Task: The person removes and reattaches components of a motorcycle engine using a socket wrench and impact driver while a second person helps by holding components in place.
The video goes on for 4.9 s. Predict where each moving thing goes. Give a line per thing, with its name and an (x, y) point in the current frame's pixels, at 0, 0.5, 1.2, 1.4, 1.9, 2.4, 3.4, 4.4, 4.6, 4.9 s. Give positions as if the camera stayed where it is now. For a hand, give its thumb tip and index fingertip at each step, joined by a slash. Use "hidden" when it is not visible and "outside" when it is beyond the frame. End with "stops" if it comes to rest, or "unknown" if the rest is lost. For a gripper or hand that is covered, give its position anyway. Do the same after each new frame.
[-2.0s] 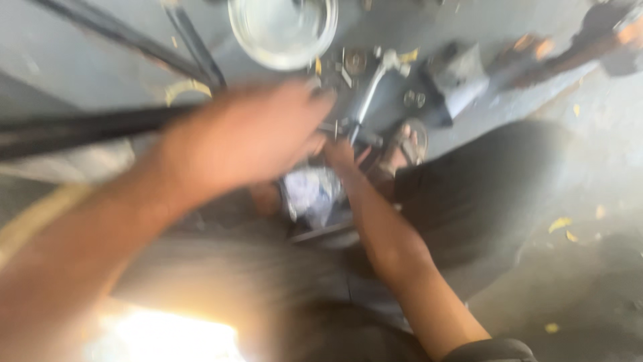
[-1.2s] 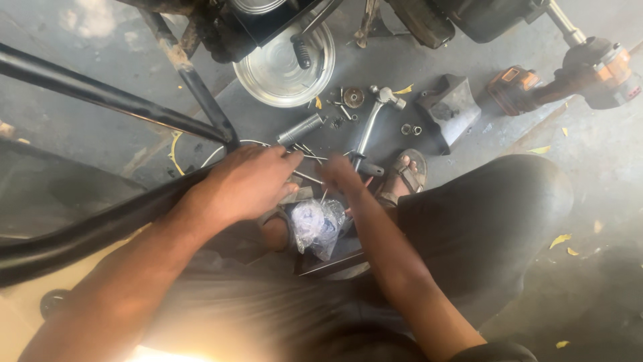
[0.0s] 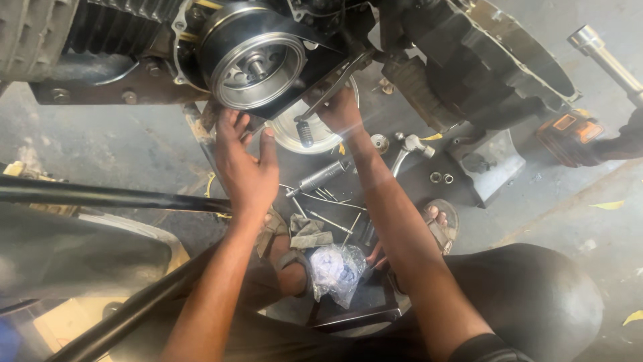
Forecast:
black band-type flywheel holder tool: (309, 82) (306, 85) (307, 88) (303, 86) (306, 85) (302, 87) (305, 89) (313, 98) stops
left hand: (267, 134)/(231, 105) (242, 121)/(213, 86) (227, 96)/(200, 64) (227, 95)/(200, 62) (223, 93)/(200, 62) (224, 93)/(199, 63) (226, 93)/(202, 59) (229, 113)/(200, 81) (281, 170)/(275, 169) (325, 131)/(303, 119)
right hand: (308, 99)/(308, 91) (299, 97)/(304, 85) (313, 91)/(314, 85) (312, 93)/(313, 87) (308, 97)/(311, 94) (302, 99)/(307, 97) (307, 96)/(309, 93) (371, 82)/(370, 80) (350, 108)/(352, 101) (312, 120)/(322, 104)

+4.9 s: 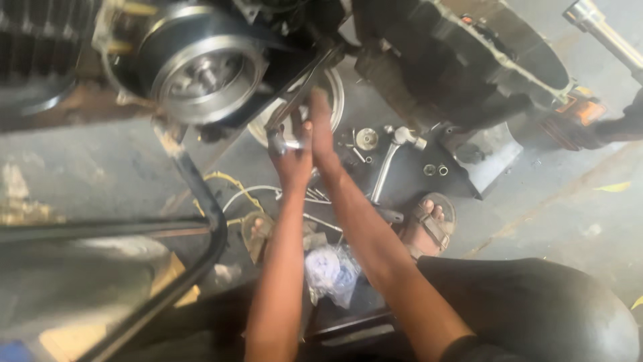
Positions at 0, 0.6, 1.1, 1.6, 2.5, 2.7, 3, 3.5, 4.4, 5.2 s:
black band-type flywheel holder tool: (276, 88) (279, 79) (275, 71) (274, 65) (280, 71) (282, 71) (282, 70) (267, 67) (285, 62) (281, 66)
left hand: (305, 124)/(279, 112) (290, 85)/(301, 85) (302, 76)/(299, 74) (303, 67)/(301, 67) (320, 77)/(312, 76) (319, 81)/(312, 78) (315, 78)/(309, 76) (306, 95)/(296, 83) (182, 70)/(152, 43) (199, 74)/(174, 35)
right hand: (293, 110)/(303, 91) (289, 95)/(293, 86) (287, 93)/(296, 73) (285, 96)/(290, 75) (297, 97)/(301, 81) (295, 97)/(300, 86) (295, 95)/(301, 80) (290, 96)/(301, 75) (316, 54)/(311, 37) (296, 70)/(288, 57)

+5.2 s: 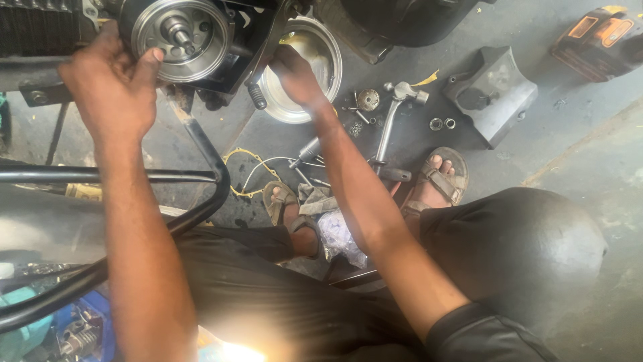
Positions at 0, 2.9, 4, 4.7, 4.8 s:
grey cloth rag: (316, 201) (282, 214) (248, 200) (296, 90) (278, 85)
black band-type flywheel holder tool: (251, 55) hidden hidden (238, 88) (233, 97)
left hand: (155, 56)/(129, 23) (194, 174)/(190, 178) (253, 176)/(233, 173) (250, 117)/(264, 105) (239, 121)/(258, 101)
right hand: (273, 61)/(267, 51) (291, 204)/(289, 194) (255, 184)/(246, 171) (306, 80)/(303, 65) (285, 88)/(286, 70)

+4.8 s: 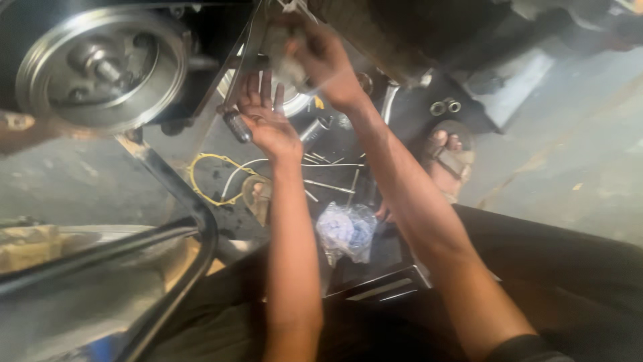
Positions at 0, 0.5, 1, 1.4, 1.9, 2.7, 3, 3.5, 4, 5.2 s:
grey cloth rag: (286, 52) (291, 30) (270, 46) (252, 60) (256, 62) hidden hidden hidden hidden hidden
black band-type flywheel holder tool: (209, 75) (207, 73) (214, 75) (221, 65) (222, 67) (223, 79) (222, 76) (226, 80) (223, 80) (218, 83)
left hand: (226, 109)/(243, 74) (211, 83)/(226, 65) (229, 82)/(245, 62) (219, 85)/(226, 62) (273, 77)/(235, 51) (256, 33)/(255, 30) (264, 32)/(263, 31) (267, 55)/(273, 59) (258, 54)/(256, 43) (246, 62)/(242, 54)
right hand: (286, 51)/(279, 23) (254, 88)/(256, 38) (242, 80)/(247, 53) (231, 71)/(247, 32) (246, 83)/(244, 47) (258, 85)/(257, 74) (250, 80)/(245, 69) (244, 68)/(262, 57) (247, 65)/(255, 62) (240, 97)/(235, 78)

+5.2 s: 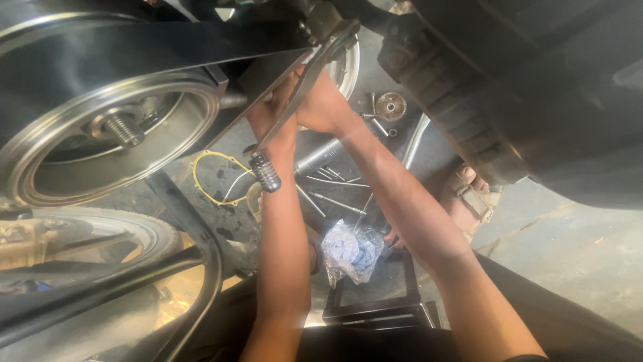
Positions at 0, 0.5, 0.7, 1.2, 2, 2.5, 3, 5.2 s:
grey cloth rag: hidden hidden hidden hidden hidden hidden (352, 128) (476, 279)
black band-type flywheel holder tool: (256, 88) (263, 79) (263, 79) (258, 77) (273, 71) (244, 81) (230, 83) (230, 83)
left hand: (291, 73)/(287, 61) (282, 73)/(282, 64) (286, 73)/(284, 66) (303, 87)/(309, 78) (299, 67)/(296, 57) (315, 80)/(292, 67) (319, 92)/(296, 86) (130, 148)/(70, 139)
right hand: (276, 104)/(274, 83) (274, 106)/(276, 82) (275, 100)/(281, 76) (272, 100)/(283, 85) (278, 100)/(281, 78) (296, 103)/(293, 77) (376, 103)/(388, 75) unknown

